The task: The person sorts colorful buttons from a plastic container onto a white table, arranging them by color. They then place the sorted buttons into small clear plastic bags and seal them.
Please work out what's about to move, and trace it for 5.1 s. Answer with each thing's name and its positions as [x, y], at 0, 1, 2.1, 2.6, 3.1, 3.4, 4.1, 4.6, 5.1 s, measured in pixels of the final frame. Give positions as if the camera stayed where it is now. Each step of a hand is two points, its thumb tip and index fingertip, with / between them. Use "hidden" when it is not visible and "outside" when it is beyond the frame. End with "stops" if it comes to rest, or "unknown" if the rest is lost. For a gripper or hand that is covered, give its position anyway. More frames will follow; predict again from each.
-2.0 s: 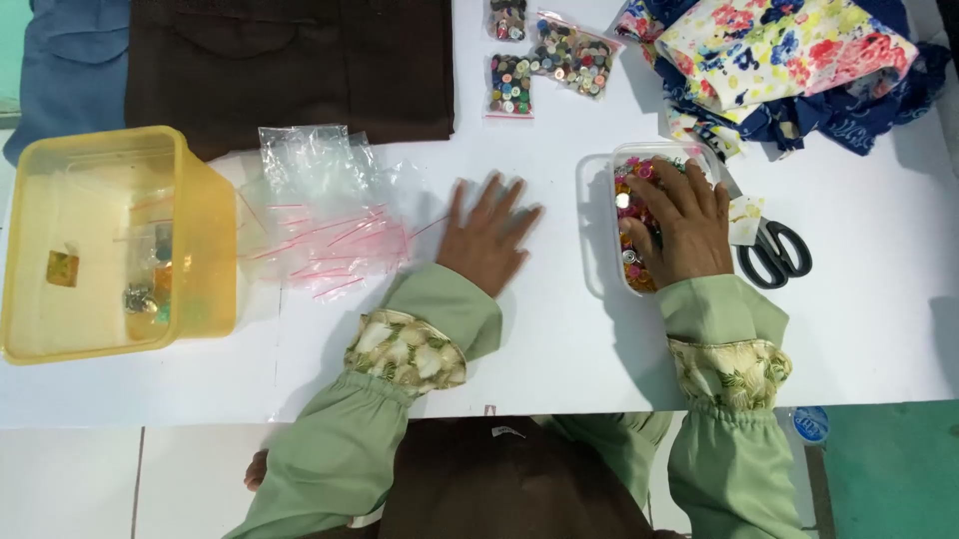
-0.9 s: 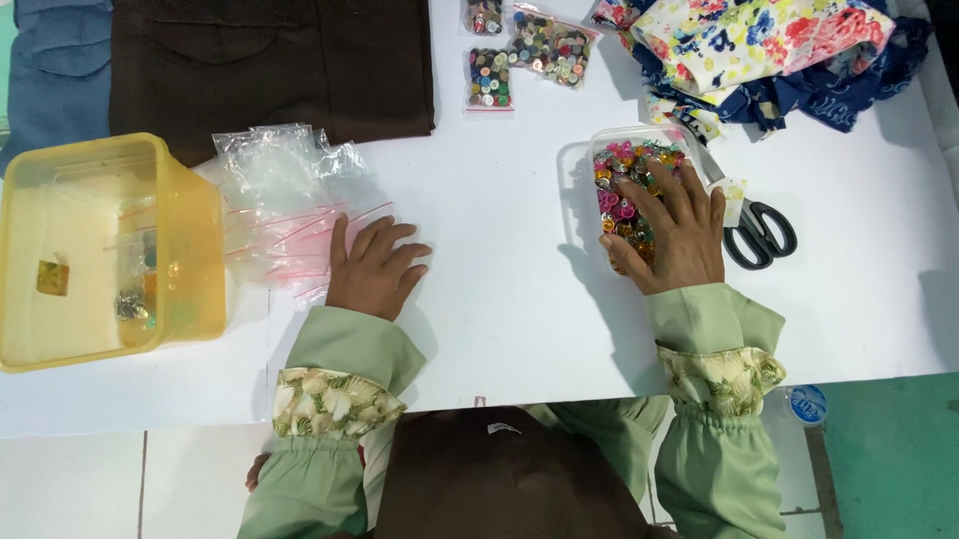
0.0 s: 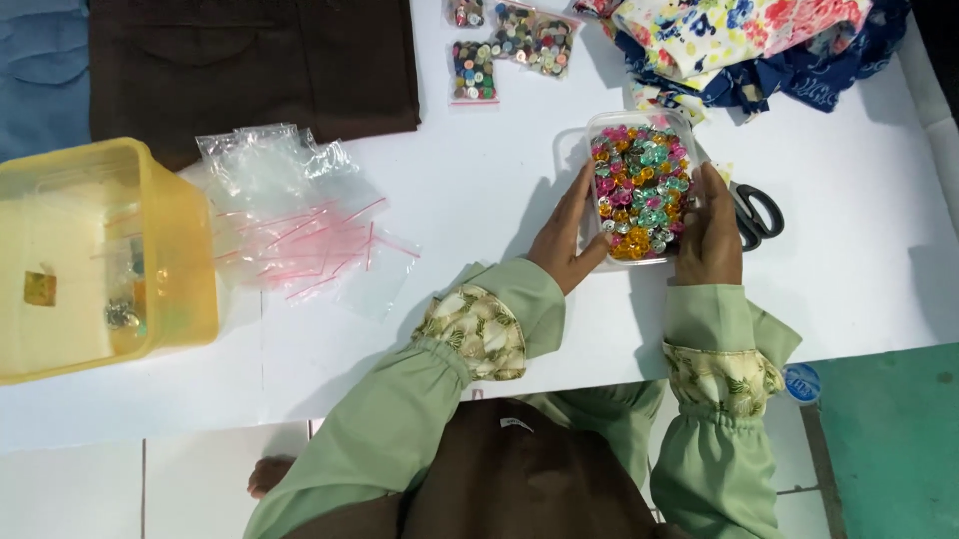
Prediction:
left hand: [606, 232]/[592, 162] [511, 207]/[502, 154] [508, 203]/[512, 165] [550, 206]/[559, 175] [597, 168]/[609, 157] [603, 173]/[612, 161] [634, 149]/[641, 147] [628, 164]/[628, 162] [635, 125]/[636, 117]
right hand: [696, 218]/[709, 168] [658, 173]/[648, 157] [643, 168]/[639, 152] [673, 153]/[663, 147] [641, 177]/[638, 169] [628, 198]/[628, 187] [675, 173]/[653, 177] [635, 204]/[644, 199] [731, 157]/[717, 154]

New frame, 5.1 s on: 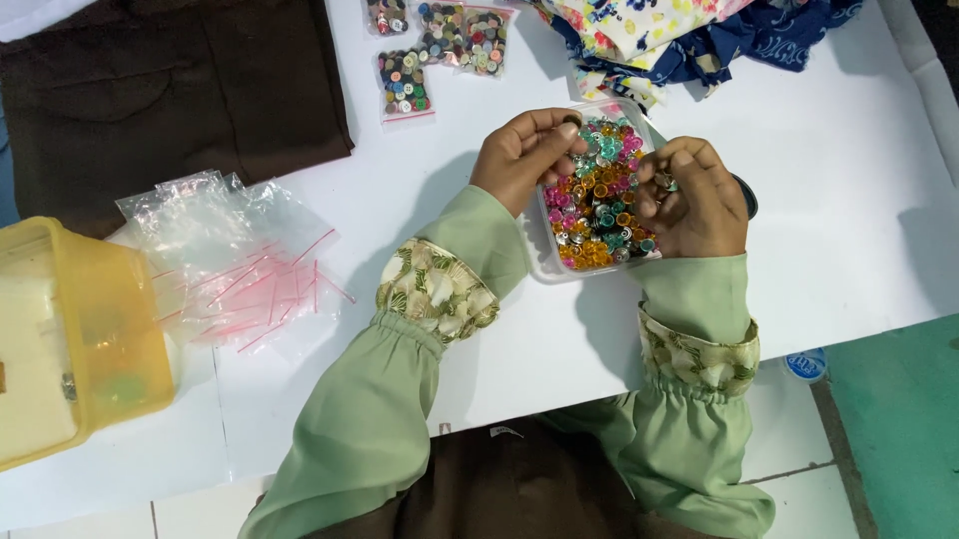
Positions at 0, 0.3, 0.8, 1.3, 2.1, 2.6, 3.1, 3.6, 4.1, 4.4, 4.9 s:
silver round button: hidden hidden hidden hidden hidden [368, 228] [363, 230] [363, 230] [363, 230] [363, 230] [393, 239]
silver round button: hidden hidden hidden hidden hidden [400, 218] [404, 214] [400, 233] [400, 241] [400, 241] [416, 239]
left hand: [570, 132]/[574, 120] [576, 148]/[575, 126] [567, 198]/[570, 184] [579, 197]/[576, 196] [418, 217]/[413, 212] [390, 233]/[388, 200] [398, 231]/[396, 198] [397, 223]/[404, 203] [374, 218]/[389, 201] [377, 234]/[363, 205] [423, 244]/[421, 219]
right hand: [679, 155]/[665, 152] [582, 190]/[603, 196] [592, 206]/[592, 202] [616, 183]/[610, 180] [439, 260]/[437, 264] [428, 210]/[404, 205] [435, 225]/[415, 210] [427, 221]/[410, 217] [436, 212]/[416, 210] [433, 231]/[416, 220] [443, 214]/[429, 209]

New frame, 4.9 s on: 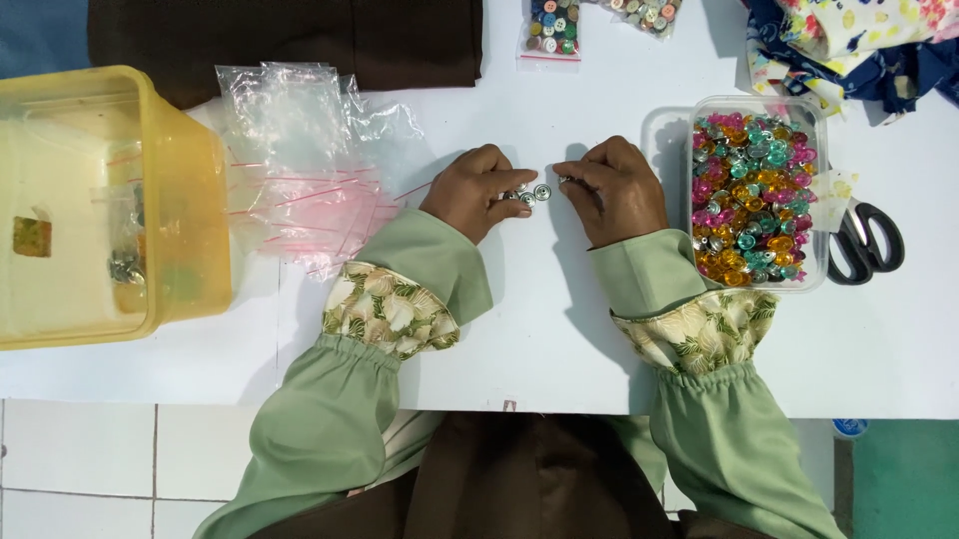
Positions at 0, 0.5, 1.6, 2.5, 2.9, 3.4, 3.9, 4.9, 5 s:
clear container of colorful buttons: [757, 195] [774, 186] stops
silver round button: [508, 192] [520, 184] [531, 189] [522, 184] [531, 183] [540, 174] stops
silver round button: hidden [511, 199] hidden hidden hidden hidden [539, 182] stops
silver round button: [526, 198] [527, 201] [551, 198] [558, 191] stops
silver round button: [542, 192] [542, 192] [546, 189] [559, 176] stops
silver round button: [565, 178] [570, 178] [561, 184] [581, 176] stops
silver round button: [578, 191] [585, 187] [573, 186] [590, 184] [597, 184] [597, 181] [597, 179] [581, 190] [581, 190]
left hand: [527, 205]/[535, 177] [523, 207]/[524, 163] [545, 195]/[547, 177] [526, 185]/[537, 175] [529, 192]/[544, 174] [544, 184]/[554, 162] [535, 177]/[546, 161] stops
right hand: [571, 178]/[560, 169] [612, 158]/[607, 141] [571, 187]/[560, 172] [559, 187]/[554, 184] [593, 179]/[584, 159] [591, 178]/[583, 161] [590, 178]/[573, 166] [599, 184]/[584, 158] [600, 181]/[584, 157]

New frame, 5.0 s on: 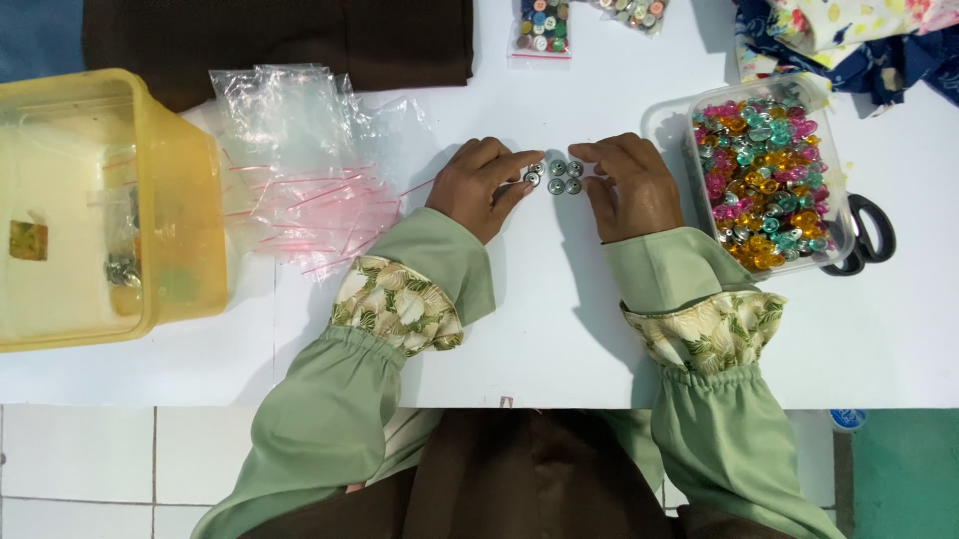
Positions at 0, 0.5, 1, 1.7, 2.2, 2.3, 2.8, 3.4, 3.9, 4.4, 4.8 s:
silver round button: [533, 166] [537, 168] [540, 169] [540, 169] [540, 169] [540, 169] [540, 169] hidden hidden [512, 170] [514, 171]
silver round button: [575, 168] [572, 169] [576, 169] [576, 169] [576, 169] [576, 169] [576, 169] [565, 169] [556, 169] stops
silver round button: hidden hidden hidden hidden hidden hidden [489, 165] [500, 174] [512, 171] [546, 175] [573, 178]
silver round button: hidden hidden hidden hidden hidden hidden [567, 208] [534, 181] [548, 186] [562, 190] [573, 193]
left hand: [527, 177]/[540, 157] [539, 185]/[555, 152] [716, 238]/[737, 229] [724, 209]/[719, 203] [765, 213]/[771, 207] [745, 222]/[752, 210] [500, 174]/[493, 158] [496, 174]/[494, 161] [508, 168]/[512, 158] [523, 191]/[519, 156] [525, 192]/[520, 149]
right hand: [593, 176]/[576, 153] [597, 195]/[585, 165] [750, 247]/[756, 231] [755, 242]/[768, 221] [786, 226]/[786, 212] [778, 228]/[794, 213] [563, 214]/[558, 202] [543, 178]/[534, 171] [579, 169]/[557, 158] [546, 193]/[540, 167] [572, 194]/[561, 159]

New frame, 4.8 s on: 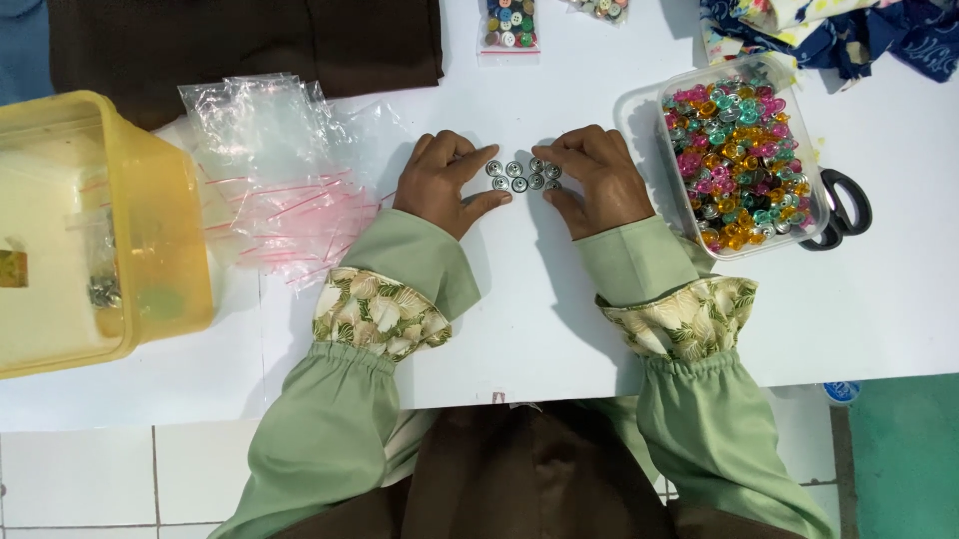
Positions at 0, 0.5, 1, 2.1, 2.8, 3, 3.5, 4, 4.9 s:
small clear zip bag: [375, 144] [375, 144] [375, 144] [393, 159] [478, 182] [483, 178] [468, 188] [467, 174] [450, 167]
left hand: [505, 188]/[497, 145] [522, 192]/[521, 159] [520, 189]/[519, 165] [358, 143]/[370, 118] [477, 175]/[471, 183] [469, 171]/[465, 172] [481, 181]/[468, 175] [488, 182]/[463, 127] [476, 178]/[458, 128]
right hand: [552, 186]/[538, 152] [542, 185]/[534, 162] [544, 188]/[534, 164] [398, 193]/[405, 189] [496, 167]/[484, 165] [517, 155]/[512, 146] [486, 188]/[485, 183] [486, 194]/[489, 192] [497, 182]/[489, 144]

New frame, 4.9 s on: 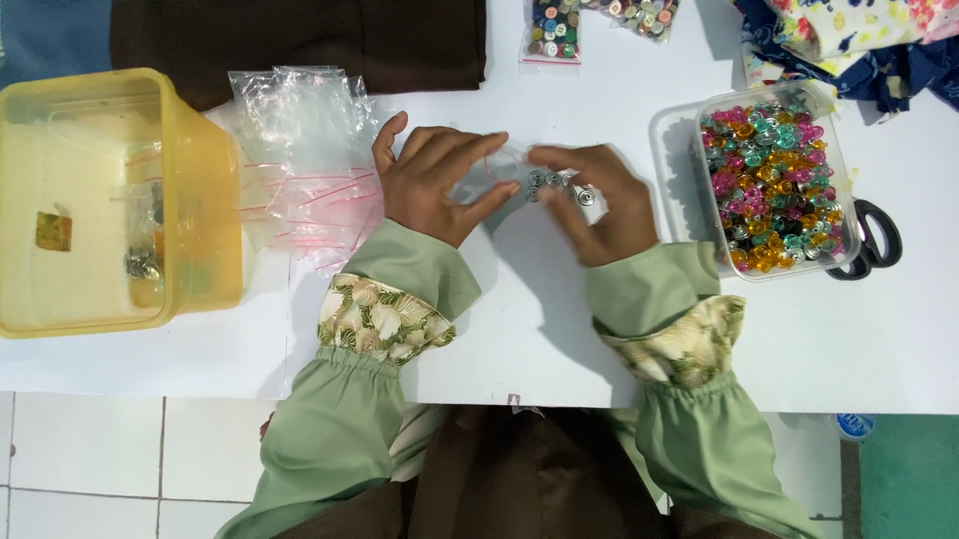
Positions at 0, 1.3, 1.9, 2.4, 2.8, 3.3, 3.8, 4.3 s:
small clear zip bag: [489, 171] [499, 172] [502, 173] [503, 174] [504, 175] [522, 200] [509, 190] [513, 192]
silver round button: [588, 187] [588, 187] [590, 190] [585, 188] [588, 191] [565, 180] hidden hidden
silver round button: [584, 196] [606, 204] hidden hidden hidden hidden hidden [593, 192]
left hand: [519, 182]/[508, 133] [529, 194]/[517, 138] [531, 198]/[522, 142] [532, 200]/[522, 143] [532, 203]/[524, 145] [551, 219]/[549, 162] [541, 212]/[535, 156] [547, 214]/[542, 157]
right hand: [539, 189]/[536, 151] [612, 167]/[592, 164] [604, 192]/[593, 189] [597, 187]/[593, 177] [601, 181]/[592, 180] [569, 176]/[563, 169] [607, 192]/[598, 188] [603, 186]/[593, 179]

